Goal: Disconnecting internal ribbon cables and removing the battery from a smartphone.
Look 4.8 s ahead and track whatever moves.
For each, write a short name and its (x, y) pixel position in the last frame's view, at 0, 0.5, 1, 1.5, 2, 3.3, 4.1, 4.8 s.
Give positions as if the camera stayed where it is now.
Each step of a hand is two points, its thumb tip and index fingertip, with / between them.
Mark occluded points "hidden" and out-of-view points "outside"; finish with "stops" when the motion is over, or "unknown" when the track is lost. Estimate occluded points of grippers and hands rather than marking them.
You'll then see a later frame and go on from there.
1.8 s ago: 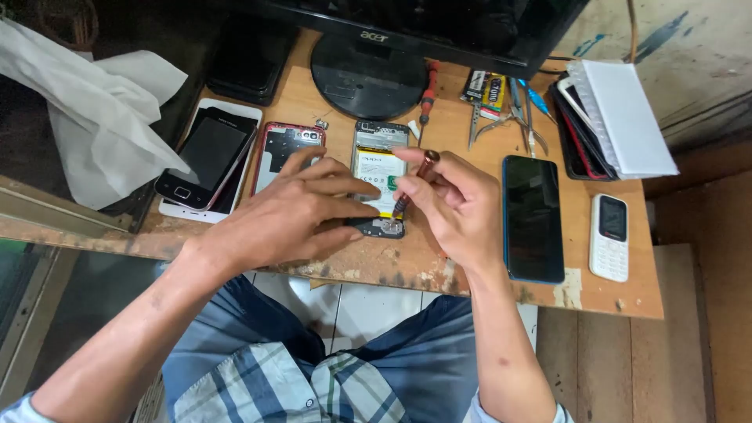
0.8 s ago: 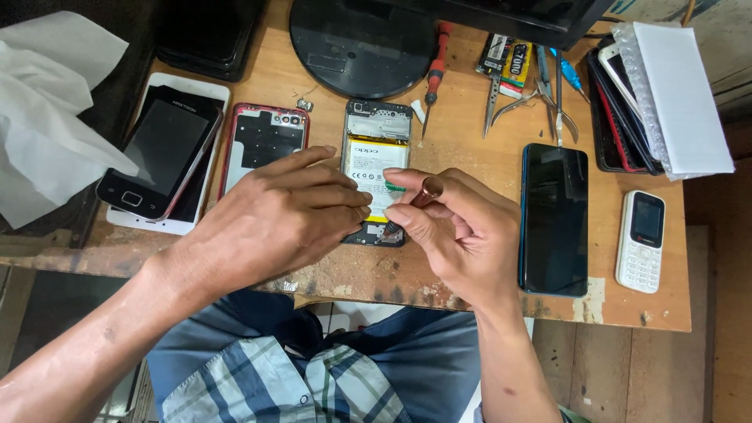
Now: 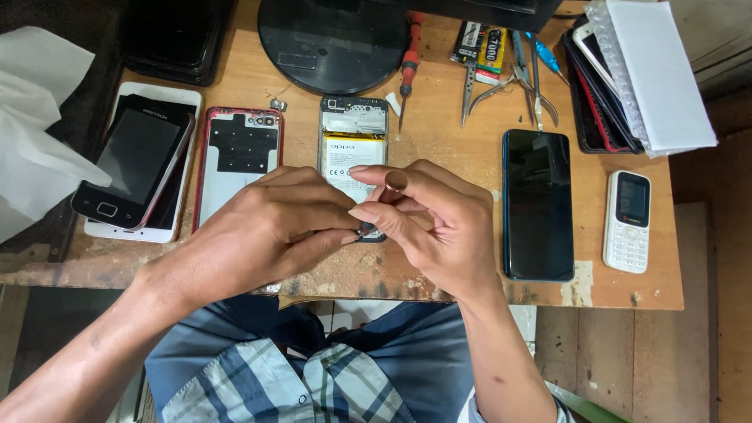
copper-red precision screwdriver: (387, 195) (380, 202) (365, 206) (369, 198) (370, 198) (380, 189) (384, 210) (389, 214)
left hand: (342, 245)/(352, 237) (350, 249)/(363, 233) (348, 245)/(366, 224) (355, 244)/(371, 223) (364, 246)/(364, 230) (364, 243)/(368, 213) (354, 240)/(352, 221) (361, 232)/(346, 225)
right hand: (357, 216)/(358, 174) (354, 222)/(356, 200) (371, 232)/(364, 195) (370, 223)/(363, 188) (360, 229)/(350, 177) (367, 220)/(369, 172) (379, 234)/(365, 201) (380, 230)/(373, 200)

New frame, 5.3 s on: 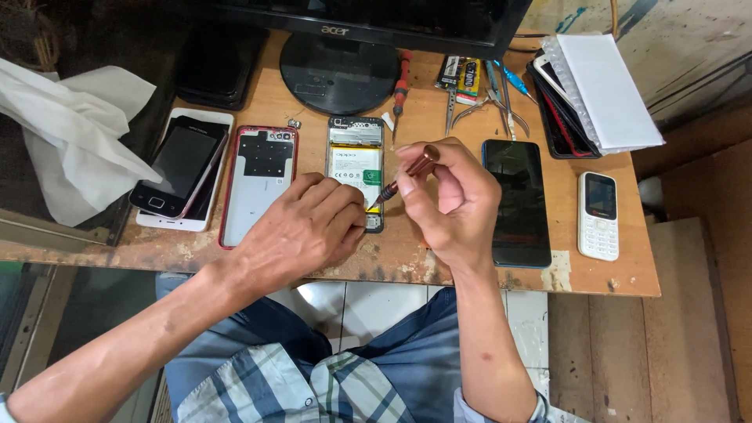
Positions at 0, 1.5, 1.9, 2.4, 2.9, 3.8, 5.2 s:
copper-red precision screwdriver: (407, 175) (398, 169) (400, 168) (400, 171) (398, 170) (406, 171) (372, 158)
left hand: (360, 220)/(348, 219) (231, 212)/(229, 200) (238, 216)/(234, 204) (233, 215)/(233, 202) (236, 217)/(233, 204) (332, 230)/(335, 187) (328, 172)/(338, 157)
right hand: (398, 177)/(402, 153) (396, 177)/(401, 149) (398, 178)/(403, 148) (397, 179)/(402, 149) (394, 180)/(400, 152) (403, 170)/(410, 148) (370, 168)/(367, 161)

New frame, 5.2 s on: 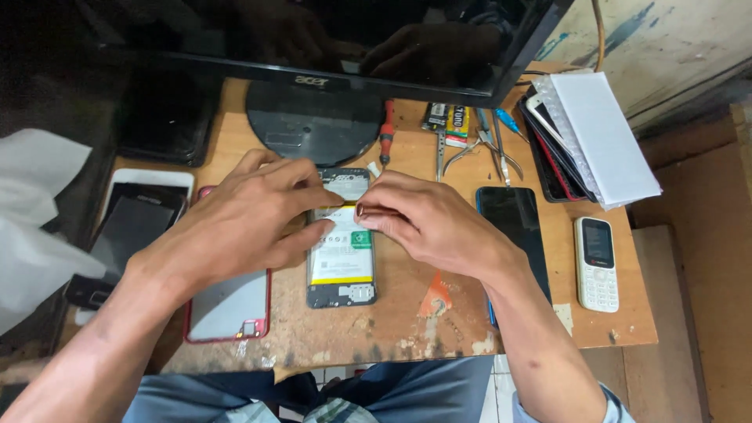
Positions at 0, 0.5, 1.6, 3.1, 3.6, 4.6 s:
copper-red precision screwdriver: (370, 211) (365, 228) (417, 183) (398, 207) (397, 211) (396, 214)
left hand: (322, 230)/(330, 208) (317, 225)/(331, 209) (378, 255)/(346, 236) (371, 235)/(335, 246) (353, 237)/(343, 243) (356, 245)/(356, 238)
right hand: (369, 223)/(364, 214) (366, 239)/(361, 231) (409, 188)/(403, 180) (399, 216)/(393, 209) (395, 221)/(390, 211) (384, 246)/(389, 214)

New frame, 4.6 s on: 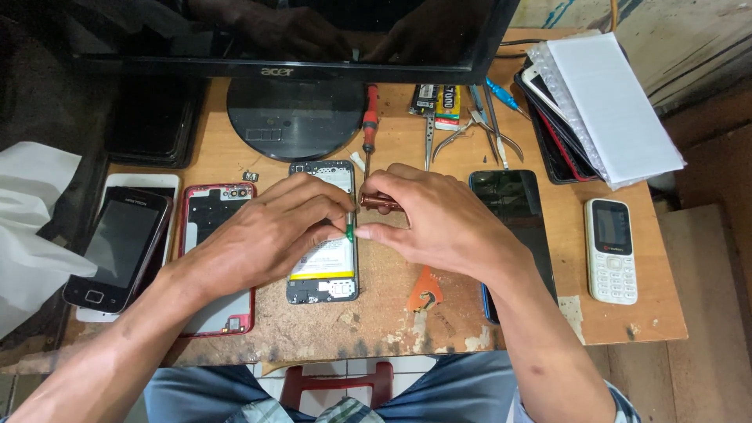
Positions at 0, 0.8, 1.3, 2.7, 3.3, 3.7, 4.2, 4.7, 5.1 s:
copper-red precision screwdriver: (382, 203) (385, 202) (373, 220) (332, 293) (358, 267) (356, 265) (342, 233) (371, 221) (328, 231)
white phone battery with yellow edges: (328, 247) (322, 245) (308, 229) (283, 221) (270, 226) (268, 226) (295, 217) (317, 219) (281, 214)
opened smartphone chassis: (323, 233) (323, 233) (319, 228) (311, 214) (322, 222) stops
left hand: (336, 238)/(336, 230) (332, 238)/(334, 231) (281, 205)/(301, 179) (277, 280)/(287, 173) (273, 297)/(256, 179) (271, 293)/(255, 176) (295, 292)/(293, 164) (291, 298)/(280, 188) (277, 318)/(267, 176)
right hand: (369, 237)/(375, 203) (373, 234)/(377, 199) (351, 294)/(354, 179) (329, 279)/(304, 240) (358, 264)/(341, 233) (357, 264)/(342, 232) (300, 252)/(310, 223) (343, 237)/(338, 197) (301, 272)/(313, 211)

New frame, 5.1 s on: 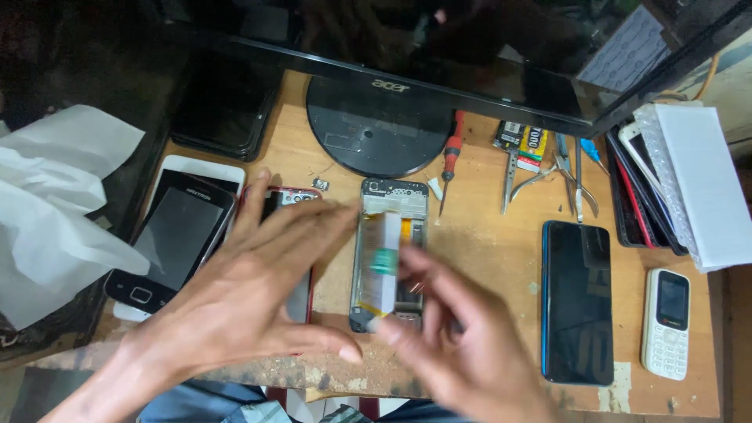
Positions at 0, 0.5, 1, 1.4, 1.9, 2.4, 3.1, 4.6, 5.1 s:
copper-red precision screwdriver: (416, 283) (391, 346) (423, 283) (455, 228) (440, 231) (441, 228) (452, 226) (428, 228) (425, 256)
white phone battery with yellow edges: (378, 263) (342, 261) (346, 270) (343, 268) (349, 271) (364, 264) (382, 264) (336, 266) (337, 261)
left hand: (349, 374)/(354, 208) (329, 281)/(338, 234) (329, 293)/(324, 200) (324, 291)/(310, 264) (344, 282)/(342, 211) (363, 276)/(366, 208) (387, 339)/(389, 200) (309, 334)/(322, 212) (317, 327)/(328, 208)
right hand: (386, 329)/(395, 254) (378, 347)/(360, 291) (416, 289)/(411, 234) (454, 234)/(439, 195) (436, 237)/(428, 210) (443, 236)/(431, 207) (452, 234)/(440, 205) (427, 230)/(422, 204) (420, 259)/(416, 238)

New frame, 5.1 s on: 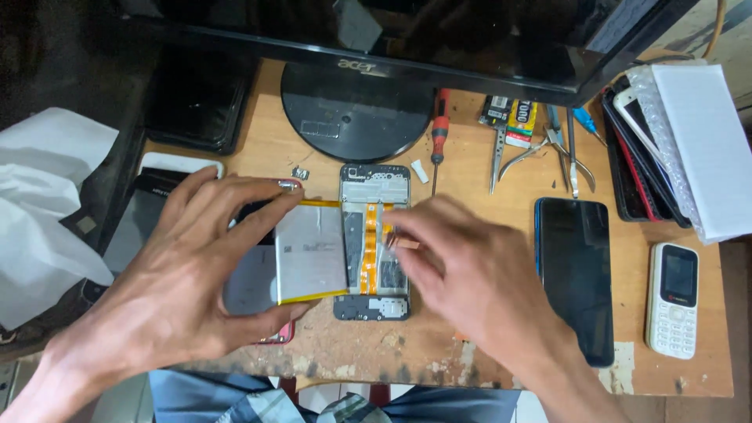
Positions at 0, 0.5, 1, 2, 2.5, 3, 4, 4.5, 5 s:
copper-red precision screwdriver: (404, 242) (394, 296) (421, 283) (368, 328) (365, 252) (375, 259) (420, 270) (434, 272) (452, 250)
white phone battery with yellow edges: (311, 251) (348, 251) (376, 253) (311, 259) (294, 253) (296, 253) (328, 260) (342, 265) (350, 266)
opened smartphone chassis: (374, 242) (374, 242) (374, 242) (374, 242) (374, 242) (369, 247) (392, 259) (408, 261) (421, 268)
left hand: (295, 320)/(297, 198) (347, 359)/(333, 176) (345, 340)/(330, 205) (326, 402)/(296, 171) (280, 255)/(286, 188) (281, 262)/(289, 201) (334, 275)/(318, 196) (358, 322)/(326, 207) (352, 320)/(332, 217)
right hand: (399, 246)/(393, 224) (357, 327)/(371, 237) (387, 294)/(389, 279) (342, 342)/(336, 278) (374, 255)/(362, 227) (385, 262)/(373, 233) (423, 275)/(414, 251) (442, 276)/(430, 251) (458, 259)/(447, 231)

